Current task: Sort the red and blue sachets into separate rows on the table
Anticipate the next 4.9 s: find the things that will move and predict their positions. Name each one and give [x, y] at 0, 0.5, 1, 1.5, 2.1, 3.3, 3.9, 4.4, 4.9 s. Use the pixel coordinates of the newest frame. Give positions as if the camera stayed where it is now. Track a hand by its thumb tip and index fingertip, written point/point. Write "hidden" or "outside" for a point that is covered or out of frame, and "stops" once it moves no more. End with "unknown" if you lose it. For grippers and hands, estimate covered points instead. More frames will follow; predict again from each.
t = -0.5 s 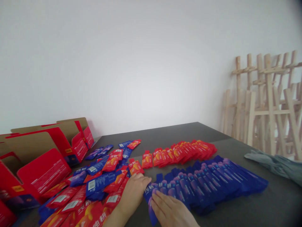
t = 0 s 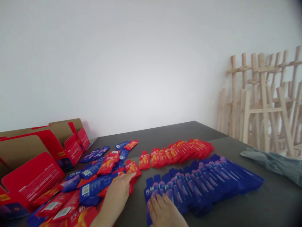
red sachet: [132, 168] [132, 168] [132, 168] [132, 168] [132, 167] [138, 164] [139, 165] [143, 161] [145, 163]
left hand: [126, 181]/[136, 174] [120, 183]/[124, 177] [121, 188]/[124, 178] [136, 178]/[136, 172] [131, 175]/[133, 174] [135, 171]/[135, 161] [135, 171]/[139, 167] [132, 172]/[135, 172] [131, 172]/[135, 172]
right hand: [147, 219]/[147, 202] [144, 223]/[147, 199] [145, 222]/[147, 200] [149, 210]/[146, 200] [141, 182]/[142, 173] [141, 165]/[140, 166] [141, 163]/[136, 163] [144, 160]/[139, 158] [143, 167]/[142, 165]

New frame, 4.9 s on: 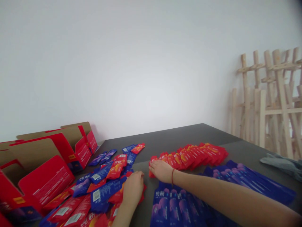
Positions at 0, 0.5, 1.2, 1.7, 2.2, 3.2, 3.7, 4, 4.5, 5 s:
red sachet: [141, 194] [143, 187] [159, 169] [163, 165] [157, 168] [152, 167] hidden hidden hidden hidden
red sachet: [117, 196] [117, 196] [117, 196] [117, 196] [117, 196] [139, 176] [148, 194] [147, 190] [145, 196] [143, 185]
left hand: [140, 176]/[144, 177] [141, 178]/[144, 180] [154, 177]/[153, 169] [163, 173]/[160, 162] [148, 174]/[151, 173] [135, 173]/[142, 178] [150, 200]/[150, 196] [148, 199]/[147, 195] [143, 196]/[142, 191] [141, 183]/[140, 184]
right hand: [152, 172]/[150, 169] [151, 181]/[153, 173] [162, 164]/[158, 162] [168, 166]/[161, 161] [155, 173]/[150, 167] [145, 178]/[142, 183] [150, 176]/[154, 180] unknown

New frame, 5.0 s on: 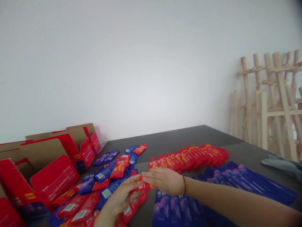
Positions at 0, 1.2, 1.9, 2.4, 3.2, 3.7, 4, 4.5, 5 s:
red sachet: [145, 183] [153, 171] stops
red sachet: [134, 204] [140, 195] [142, 189] [142, 205] [151, 206] [150, 207] [159, 184] [174, 167] [175, 167]
left hand: [143, 182]/[142, 183] [136, 210]/[138, 190] [144, 176]/[144, 184] [145, 181]/[140, 186] [143, 189]/[142, 188] [145, 191]/[144, 188] [139, 183]/[139, 183] [139, 183]/[141, 182] [140, 184]/[141, 184]
right hand: [154, 188]/[142, 181] [148, 182]/[151, 173] [139, 195]/[140, 190] [142, 224]/[140, 211] [147, 215]/[142, 206] [151, 219]/[143, 209] [161, 186]/[154, 181] [178, 163]/[173, 161] [178, 177]/[168, 163]

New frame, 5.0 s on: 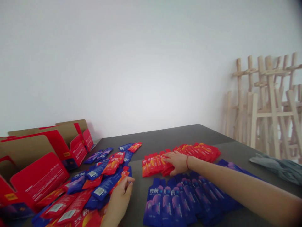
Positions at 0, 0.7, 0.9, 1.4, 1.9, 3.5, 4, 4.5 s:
red sachet: hidden hidden hidden hidden outside hidden [163, 163] hidden
left hand: [132, 182]/[134, 182] [134, 184]/[136, 184] [134, 184]/[137, 185] [135, 185]/[137, 185] [121, 173]/[123, 173] [136, 184]/[131, 193] [132, 179]/[131, 186] [132, 178]/[132, 187]
right hand: [172, 175]/[162, 161] [170, 174]/[161, 159] [169, 175]/[156, 157] [169, 173]/[158, 158] outside unknown

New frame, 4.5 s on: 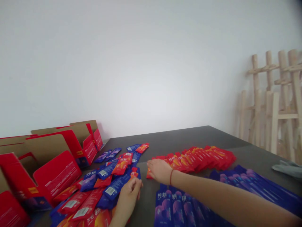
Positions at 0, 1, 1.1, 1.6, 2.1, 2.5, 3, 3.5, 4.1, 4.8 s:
blue sachet: [163, 207] [163, 207] [163, 207] [163, 207] [163, 207] [163, 207] [163, 207] [176, 212] [192, 222] [185, 221]
blue sachet: [115, 188] [108, 197] [107, 198] [160, 195] [157, 185] [157, 199] [191, 202] hidden hidden hidden
left hand: [141, 179]/[141, 189] [133, 182]/[136, 190] [130, 180]/[133, 190] [164, 207]/[165, 207] [154, 191]/[151, 205] [154, 199]/[153, 210] [162, 212]/[162, 205] [171, 214]/[172, 190] [180, 222]/[175, 201] [181, 223]/[171, 196]
right hand: [148, 174]/[147, 166] [121, 197]/[122, 199] [127, 199]/[127, 200] [159, 188]/[154, 189] [170, 175]/[161, 162] [167, 196]/[154, 190] [189, 195]/[179, 188] [184, 225]/[181, 204] [187, 222]/[174, 196] [176, 204]/[168, 188]

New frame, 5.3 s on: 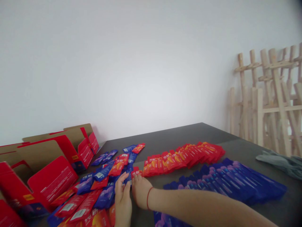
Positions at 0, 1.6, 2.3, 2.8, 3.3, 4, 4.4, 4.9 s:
red sachet: [136, 176] [160, 162] [159, 164] hidden hidden hidden hidden hidden
red sachet: [112, 214] [112, 214] [112, 214] [112, 214] [117, 204] [149, 192] [152, 187] [158, 187]
left hand: [127, 182]/[127, 176] [136, 179]/[135, 180] [131, 179]/[135, 180] [133, 178]/[137, 183] [114, 178]/[120, 181] [150, 185]/[145, 194] [151, 188]/[149, 191] unknown
right hand: [132, 192]/[131, 180] [162, 159]/[156, 157] [151, 177]/[155, 160] [145, 185]/[145, 165] [120, 221]/[123, 215] [155, 174]/[151, 186] [154, 180]/[155, 180] [156, 181]/[153, 183]

